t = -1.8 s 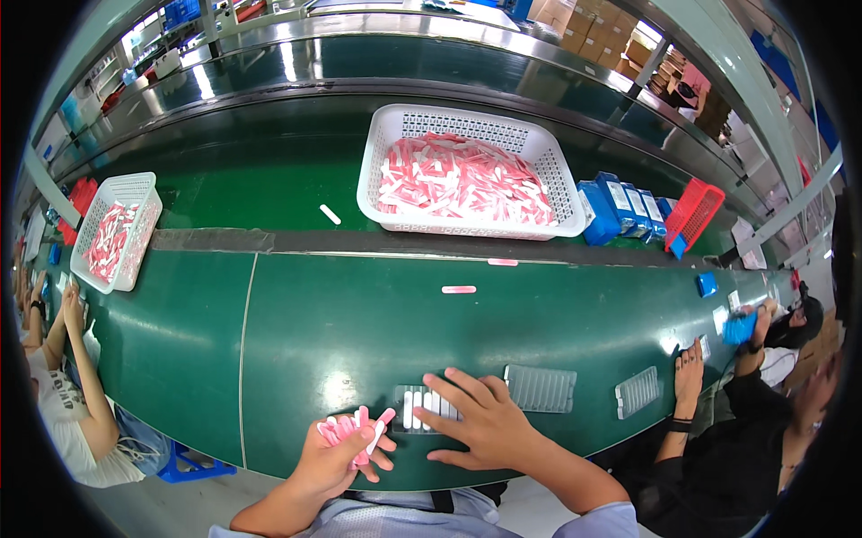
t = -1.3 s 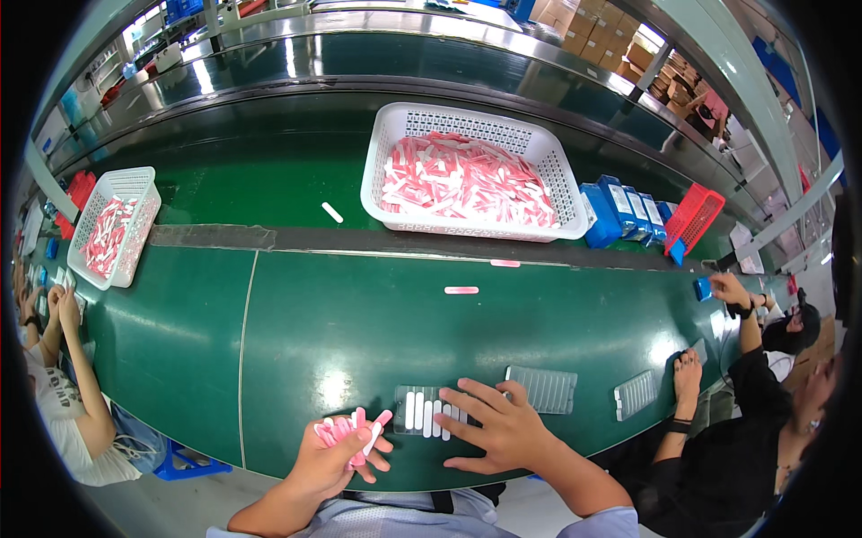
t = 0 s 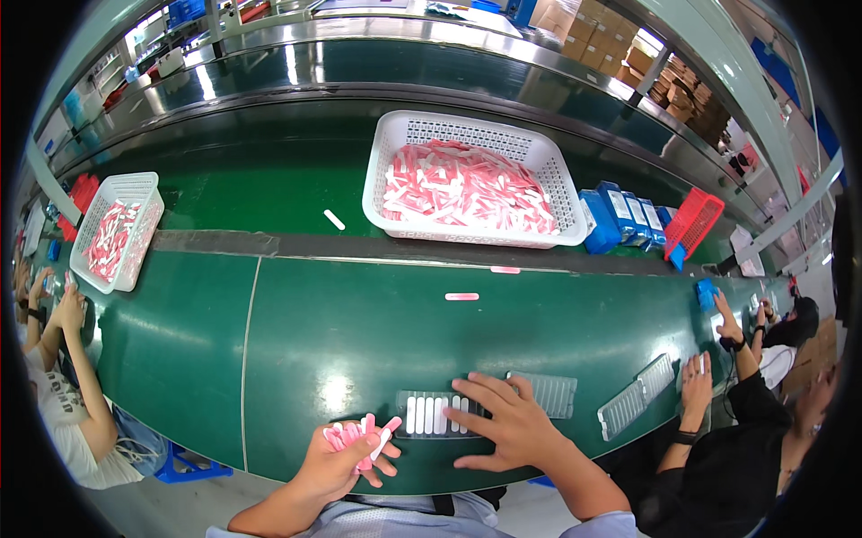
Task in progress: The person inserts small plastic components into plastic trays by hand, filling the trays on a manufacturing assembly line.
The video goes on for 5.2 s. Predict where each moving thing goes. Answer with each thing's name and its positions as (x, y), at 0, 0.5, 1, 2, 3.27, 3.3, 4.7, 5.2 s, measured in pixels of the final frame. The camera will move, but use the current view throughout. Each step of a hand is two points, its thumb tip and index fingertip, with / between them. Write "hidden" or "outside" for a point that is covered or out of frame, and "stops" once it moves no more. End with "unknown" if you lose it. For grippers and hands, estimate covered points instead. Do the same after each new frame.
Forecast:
bunch of pink and white plastic pieces: (358, 437) (375, 441) (375, 444) (389, 446) (391, 449) (390, 449) (394, 354) (562, 309)
clear slotted plastic tray: (440, 414) (440, 414) (440, 414) (440, 414) (440, 414) (440, 414) (449, 348) (598, 302)
pink and white plastic piece: hidden hidden hidden hidden (419, 457) (418, 457) (537, 389) (540, 385)
left hand: (373, 435)/(387, 437) (393, 441)/(405, 439) (394, 445)/(405, 443) (410, 449)/(418, 446) (412, 452)/(423, 448) (413, 452)/(424, 447) (421, 381)/(409, 330) (569, 328)/(557, 300)
right hand: (460, 460)/(458, 415) (457, 440)/(462, 413) (466, 451)/(464, 423) (452, 449)/(449, 420) (433, 456)/(433, 437) (433, 456)/(432, 440) (553, 406)/(556, 404) (554, 400)/(559, 390)

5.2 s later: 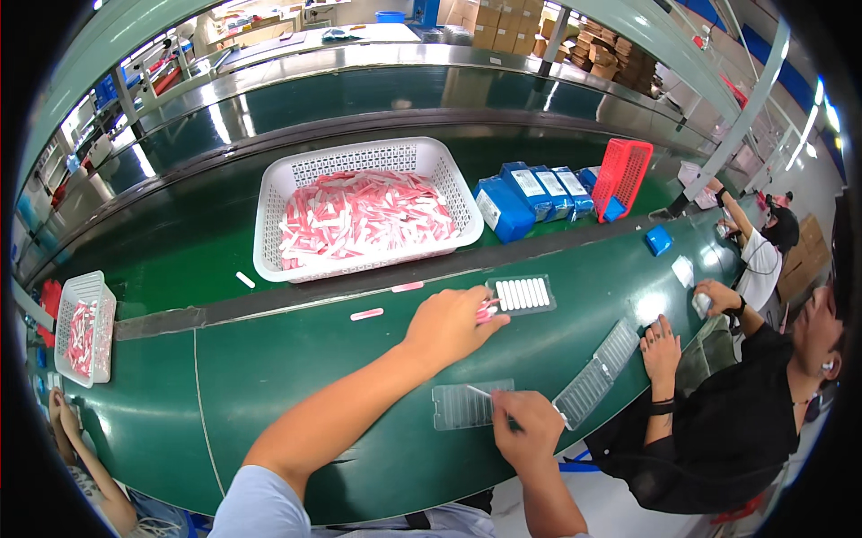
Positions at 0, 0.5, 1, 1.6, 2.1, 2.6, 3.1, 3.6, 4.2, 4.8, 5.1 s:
bunch of pink and white plastic pieces: (485, 311) (318, 437) (333, 445) (344, 455) (356, 482) (350, 478) (323, 476) (318, 475) (323, 475) (346, 481) (338, 481)
clear slotted plastic tray: (473, 405) (473, 405) (473, 405) (473, 405) (450, 395) (381, 435) (374, 436) (371, 434) (397, 423) (387, 422) (387, 422)
pink and white plastic piece: (481, 393) (455, 409) (436, 403) (426, 398) (426, 397) (354, 427) (353, 428) (355, 427) (375, 428) (360, 428) (360, 428)
pink and white plastic piece: hidden hidden hidden hidden (446, 393) (388, 429) (359, 426) (367, 418) (380, 423) (359, 428) (359, 428)
left hand: (497, 328)/(479, 302) (339, 437)/(357, 431) (348, 444)/(367, 437) (362, 454)/(383, 450) (373, 477)/(393, 467) (367, 475)/(384, 466) (338, 472)/(354, 455) (334, 471)/(349, 455) (338, 474)/(352, 453) (360, 487)/(369, 456) (363, 487)/(376, 478)
right hand: (498, 406)/(498, 395) (463, 432)/(460, 423) (438, 432)/(432, 418) (428, 435)/(424, 420) (461, 381)/(459, 381) (405, 415)/(404, 416) (366, 427)/(363, 408) (381, 455)/(369, 428) (421, 456)/(387, 436) (373, 480)/(366, 467) (384, 464)/(356, 468)

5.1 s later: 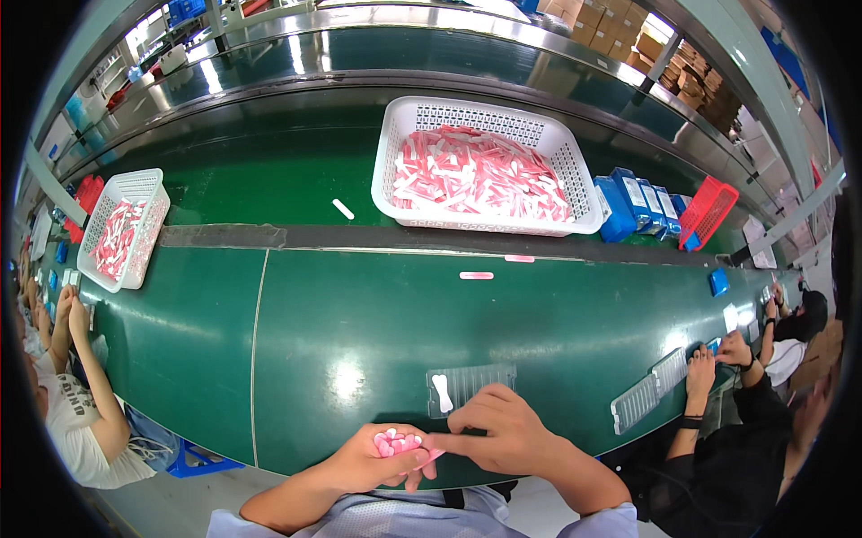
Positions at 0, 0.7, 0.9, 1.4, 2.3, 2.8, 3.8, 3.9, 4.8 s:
bunch of pink and white plastic pieces: (399, 444) (401, 443) (408, 446) (435, 433) (410, 412) (396, 433) (395, 439) (403, 443) (394, 430)
pink and white plastic piece: (431, 455) (444, 436) (454, 431) (462, 379) (468, 377) (462, 391) stops
left hand: (426, 454)/(440, 447) (435, 445)/(442, 440) (437, 446)/(445, 435) (425, 431)/(450, 398) (440, 433)/(454, 410) (412, 441)/(434, 416) (413, 450)/(435, 424) (420, 455)/(442, 430) (414, 432)/(428, 416)
right hand: (460, 434)/(435, 434) (460, 432)/(455, 424) (470, 429)/(466, 422) (483, 420)/(473, 397) (480, 416)/(472, 387) (477, 418)/(477, 395) (485, 437)/(477, 408) (476, 441)/(468, 412) (506, 389)/(509, 377)

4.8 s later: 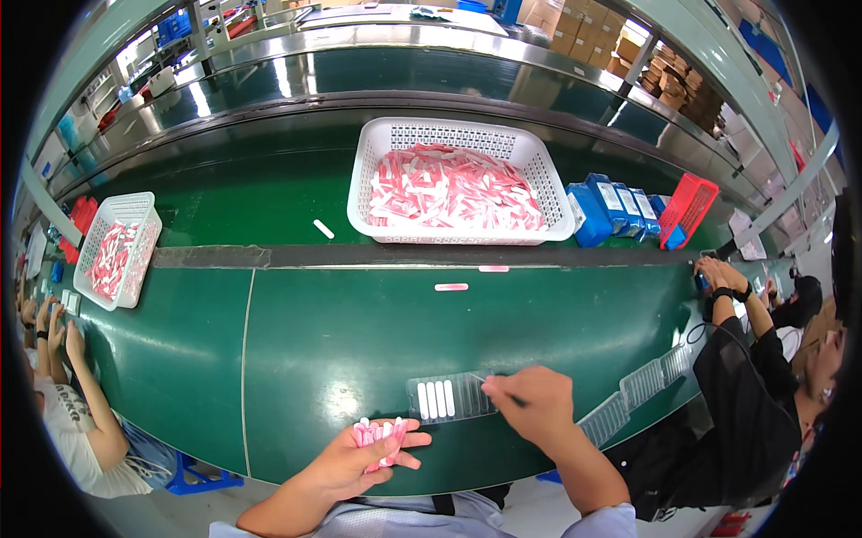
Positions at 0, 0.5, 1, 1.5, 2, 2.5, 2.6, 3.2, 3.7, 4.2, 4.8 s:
bunch of pink and white plastic pieces: (379, 438) (399, 449) (402, 449) (407, 451) (395, 447) (412, 453) (412, 457) (399, 444) (376, 443) (385, 441) (385, 444)
clear slotted plastic tray: (453, 397) (453, 397) (453, 397) (453, 397) (453, 397) (453, 397) (453, 397) (450, 395) (575, 327) stops
left hand: (398, 439)/(411, 424) (415, 450)/(433, 437) (420, 452)/(437, 442) (424, 453)/(443, 443) (413, 448)/(431, 440) (437, 462)/(453, 453) (435, 465)/(451, 457) (417, 453)/(433, 441) (395, 453)/(411, 442) (408, 456)/(420, 441) (406, 457)/(420, 444)
right hand: (485, 395)/(487, 383) (465, 436)/(464, 415) (480, 398)/(480, 391) (448, 442)/(441, 414) (486, 416)/(487, 405) (461, 438)/(457, 434) (478, 420)/(473, 415) (482, 413)/(486, 390) (600, 348)/(601, 329) (600, 350)/(596, 328) (587, 349)/(593, 307)

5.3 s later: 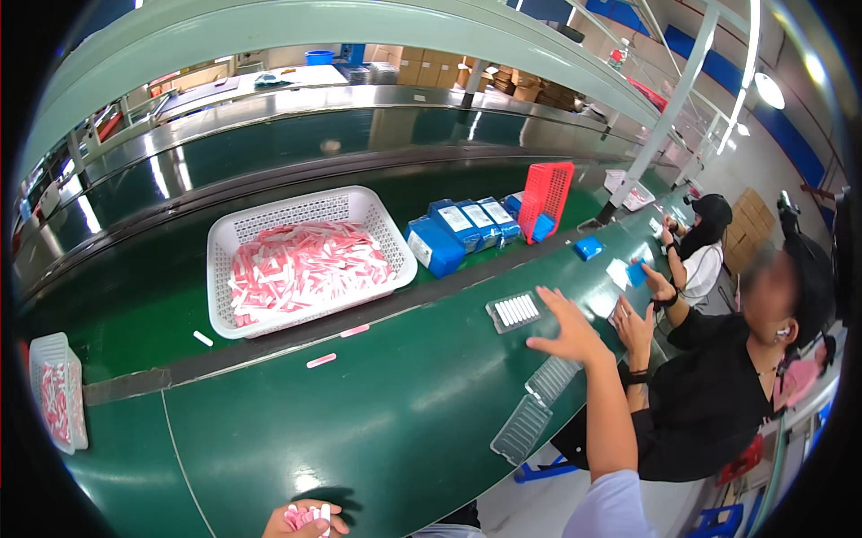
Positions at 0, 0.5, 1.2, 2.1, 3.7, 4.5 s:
bunch of pink and white plastic pieces: (307, 518) (330, 517) (291, 476) (278, 474) (287, 512) (276, 505)
clear slotted plastic tray: (521, 429) (475, 452) (337, 454) (330, 462) (315, 453) (315, 453)
clear slotted plastic tray: (552, 377) (528, 405) (408, 431) (396, 439) (389, 437) (389, 437)
clear slotted plastic tray: (576, 357) (573, 369) (488, 403) (462, 408) (451, 416) (451, 416)
left hand: (329, 522)/(337, 508) (351, 527)/(359, 512) (302, 474)/(313, 459) (290, 475)/(302, 461) (301, 508)/(314, 496) (286, 500)/(297, 487)
right hand: (533, 353)/(543, 293) (496, 447)/(519, 387) (408, 454)/(424, 405) (399, 469)/(403, 429) (311, 498)/(293, 486) (324, 490)/(299, 463)

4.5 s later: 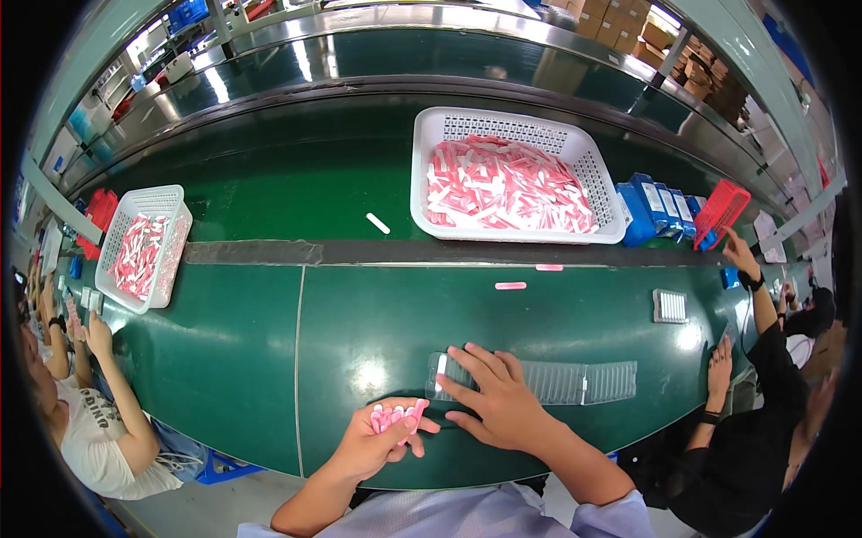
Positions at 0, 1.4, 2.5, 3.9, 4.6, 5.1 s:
bunch of pink and white plastic pieces: (396, 418) (405, 427) (391, 422) (415, 434) stops
left hand: (413, 417)/(425, 404) (426, 429)/(437, 415) (415, 429)/(427, 412) (437, 439)/(450, 433) (426, 431)/(441, 425) (434, 430)/(450, 424)
right hand: (455, 415)/(445, 382) (446, 417)/(445, 406) (484, 384)/(487, 380) (475, 417)/(464, 405) (486, 386)/(481, 350) (458, 422)/(465, 392)

